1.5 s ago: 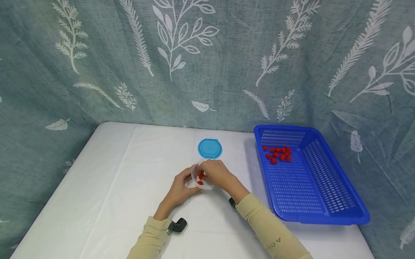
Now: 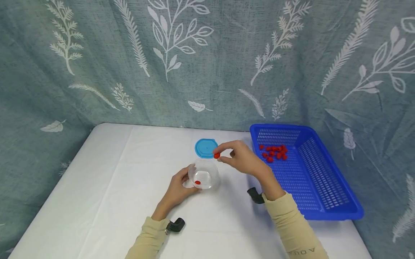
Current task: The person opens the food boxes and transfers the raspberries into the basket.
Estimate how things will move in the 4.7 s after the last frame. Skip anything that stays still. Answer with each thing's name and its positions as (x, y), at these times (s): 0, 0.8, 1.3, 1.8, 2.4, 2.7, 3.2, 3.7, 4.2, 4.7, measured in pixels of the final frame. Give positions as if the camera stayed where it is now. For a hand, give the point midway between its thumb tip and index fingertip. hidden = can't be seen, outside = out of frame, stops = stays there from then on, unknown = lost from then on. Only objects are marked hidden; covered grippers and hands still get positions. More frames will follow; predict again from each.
red raspberry: (217, 155) (275, 138) (290, 148) (290, 152) stops
right hand: (220, 157) (276, 139) (291, 148) (291, 152) (292, 152) (289, 143) (261, 128) (218, 154) (209, 172) (205, 178)

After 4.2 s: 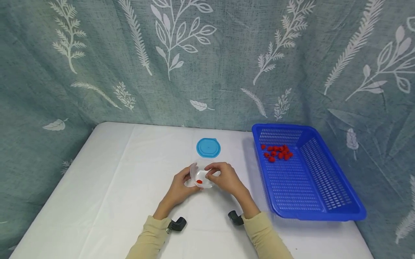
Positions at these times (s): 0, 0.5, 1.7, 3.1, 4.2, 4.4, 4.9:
red raspberry: (199, 182) (199, 182) (197, 178) (212, 151) (278, 136) (282, 142) (283, 153)
right hand: (211, 172) (206, 178) (202, 177) (215, 152) (279, 137) (282, 142) (285, 153)

